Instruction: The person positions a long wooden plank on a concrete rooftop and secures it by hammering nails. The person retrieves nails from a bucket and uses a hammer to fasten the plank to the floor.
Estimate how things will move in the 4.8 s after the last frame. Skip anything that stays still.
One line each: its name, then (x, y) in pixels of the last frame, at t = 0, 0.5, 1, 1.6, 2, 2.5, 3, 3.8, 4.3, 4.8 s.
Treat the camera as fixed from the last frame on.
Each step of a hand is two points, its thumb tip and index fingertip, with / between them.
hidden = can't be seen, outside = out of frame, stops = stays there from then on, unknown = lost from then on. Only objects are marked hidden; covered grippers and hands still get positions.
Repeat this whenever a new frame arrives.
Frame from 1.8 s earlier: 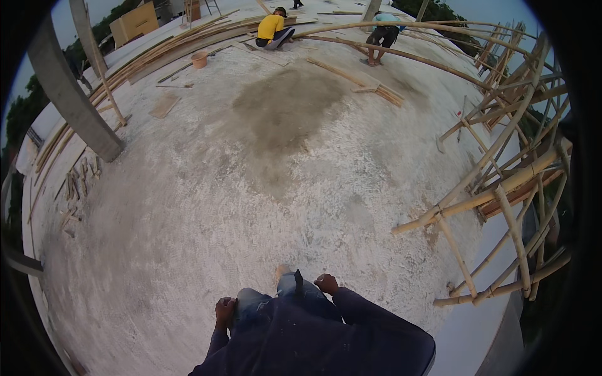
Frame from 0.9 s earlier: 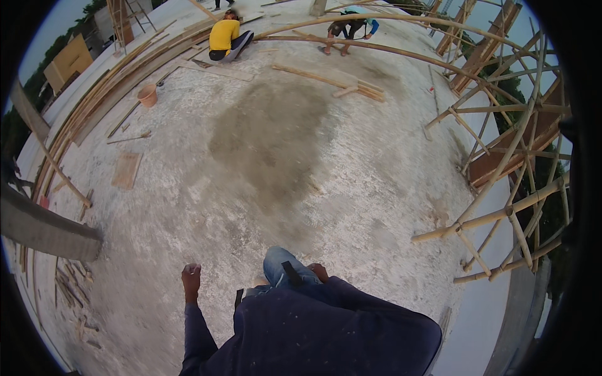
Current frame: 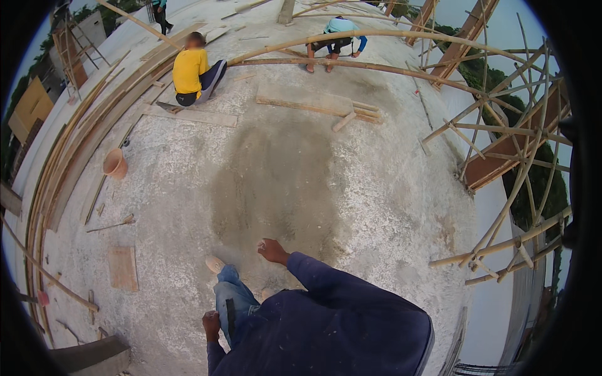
left hand: (217, 310)/(216, 311) (175, 236)/(174, 238) (166, 211)/(165, 214) (148, 178)/(149, 182) (125, 151)/(127, 155) (133, 145)/(134, 151) (119, 131)/(121, 135) (99, 60)/(105, 62) (80, 51)/(93, 37) (85, 78)/(87, 83)
right hand: (257, 250)/(259, 247) (260, 240)/(267, 242) (229, 198)/(234, 201) (195, 135)/(199, 136) (183, 131)/(186, 134) (165, 113)/(169, 117) (159, 95)/(162, 95) (147, 101)/(150, 103) (142, 100)/(145, 103) (128, 104)/(131, 105)

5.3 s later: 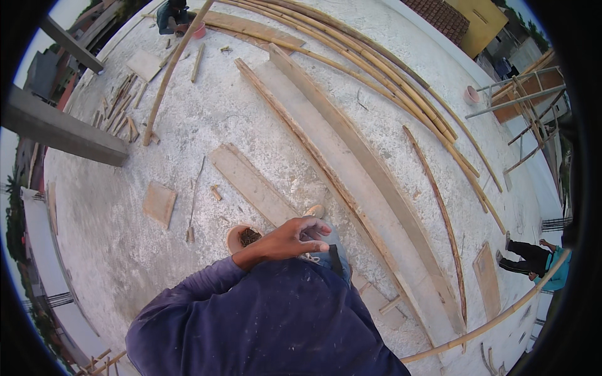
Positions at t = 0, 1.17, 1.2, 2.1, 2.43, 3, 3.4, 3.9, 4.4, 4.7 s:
left hand: (327, 249)/(329, 232) (358, 141)/(357, 135) (357, 137)/(355, 131) (325, 64)/(325, 64) (358, 69)/(356, 71) (410, 56)/(405, 55) (428, 61)/(428, 62) (414, 54)/(421, 64) (396, 97)/(398, 100) (395, 130)/(401, 128)
right hand: (336, 264)/(338, 268) (347, 221)/(350, 224) (346, 220)/(349, 223) (361, 162)/(363, 164) (350, 147)/(351, 149) (415, 111)/(413, 115) (396, 133)/(394, 140) (364, 115)/(356, 119) (369, 110)/(365, 117) (369, 108)/(367, 117)

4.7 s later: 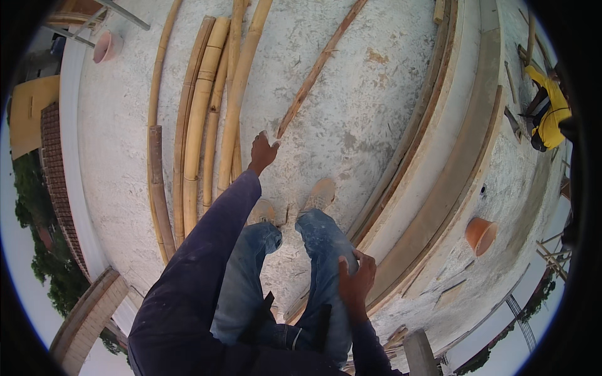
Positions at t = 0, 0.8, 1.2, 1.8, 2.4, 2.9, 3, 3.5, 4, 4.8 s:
long reddish-brown wooden plank: (331, 45) (367, 9) outside hidden (497, 357) (472, 298) (465, 296) (461, 352) (455, 291) (513, 280)
left hand: (280, 144)/(265, 132) (288, 160)/(279, 160) (262, 275)/(253, 266) outside outside outside outside outside (395, 350)/(386, 349) (418, 153)/(380, 149)
right hand: (343, 260)/(357, 251) (335, 259)/(350, 254) (283, 230)/(308, 221) outside unknown

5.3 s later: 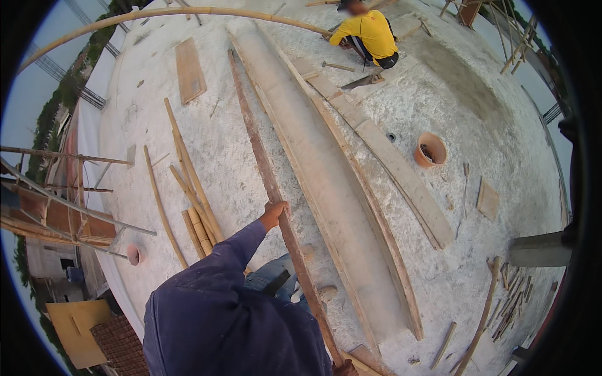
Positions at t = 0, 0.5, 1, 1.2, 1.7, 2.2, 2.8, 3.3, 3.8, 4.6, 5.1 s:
long reddish-brown wooden plank: (272, 186) (280, 198) (321, 266) (324, 263) (337, 266) (338, 265) (337, 268) (332, 265) (333, 269) (325, 239) (327, 237)
left hand: (289, 202)/(287, 205) (299, 223)/(296, 221) (303, 198)/(302, 198) (306, 196)/(299, 194) (314, 193)/(305, 190) (315, 191)/(300, 188) (315, 196)/(302, 192) (313, 199)/(304, 195) (315, 204)/(306, 199) (320, 213)/(305, 207) (326, 214)/(309, 208)
right hand: (334, 364)/(341, 365) (342, 368)/(351, 367) (348, 335)/(354, 336) (350, 327)/(356, 326) (357, 318)/(365, 313) (361, 315)/(365, 311) (361, 318)/(365, 314) (358, 320)/(365, 318) (361, 322)/(366, 319) (364, 326)/(367, 321) (367, 326)/(370, 319)

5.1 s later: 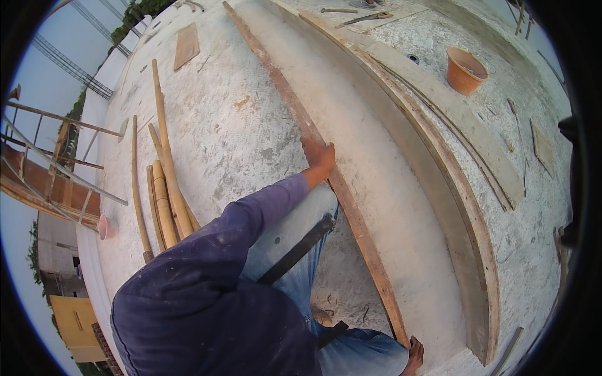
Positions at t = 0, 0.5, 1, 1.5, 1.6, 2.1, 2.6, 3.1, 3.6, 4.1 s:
long reddish-brown wooden plank: (337, 181) (334, 177) (359, 244) (357, 241) (357, 241) (353, 250) (344, 256) (356, 247) (358, 245) (373, 250)
left hand: (332, 145)/(305, 139) (331, 146)/(299, 137) (320, 134)/(299, 126) (315, 126)/(296, 118) (315, 127)/(302, 120) (311, 128)/(302, 126) (305, 126)/(300, 126) (318, 133)/(305, 132) (320, 132)/(299, 128) (325, 129)/(313, 122)
right hand: (409, 351)/(414, 339) (402, 350)/(411, 338) (396, 340)/(406, 338) (397, 339)/(404, 338) (397, 340)/(404, 338) (393, 346)/(411, 341) (393, 348)/(407, 344) (396, 348)/(407, 345) (392, 346)/(405, 345) (399, 337)/(409, 342)

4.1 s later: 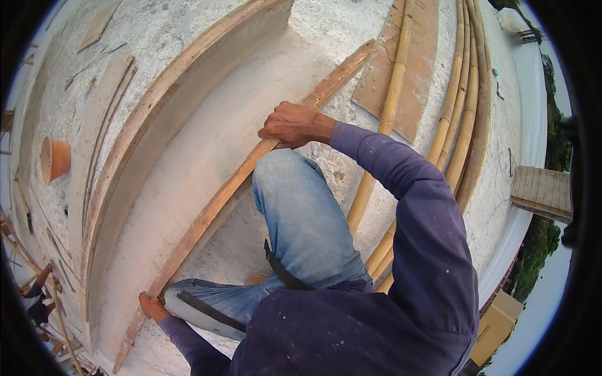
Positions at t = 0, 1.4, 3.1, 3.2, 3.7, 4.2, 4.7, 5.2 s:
long reddish-brown wooden plank: (202, 224) (198, 239) (181, 278) (181, 279) (167, 283) (161, 285) (151, 292) (151, 285)
left hand: (144, 290)/(146, 298) (146, 291)/(153, 306) (154, 298)/(159, 307) (155, 299)/(160, 309) (154, 289)/(161, 306) (149, 281)/(159, 299) (140, 274)/(160, 297) (141, 272)/(155, 289)
right hand: (274, 152)/(277, 134) (282, 144)/(278, 132) (293, 151)/(290, 128) (294, 150)/(291, 127) (288, 123)/(287, 121) (295, 112)/(286, 110) (290, 105)/(284, 104) (291, 98)/(286, 102)

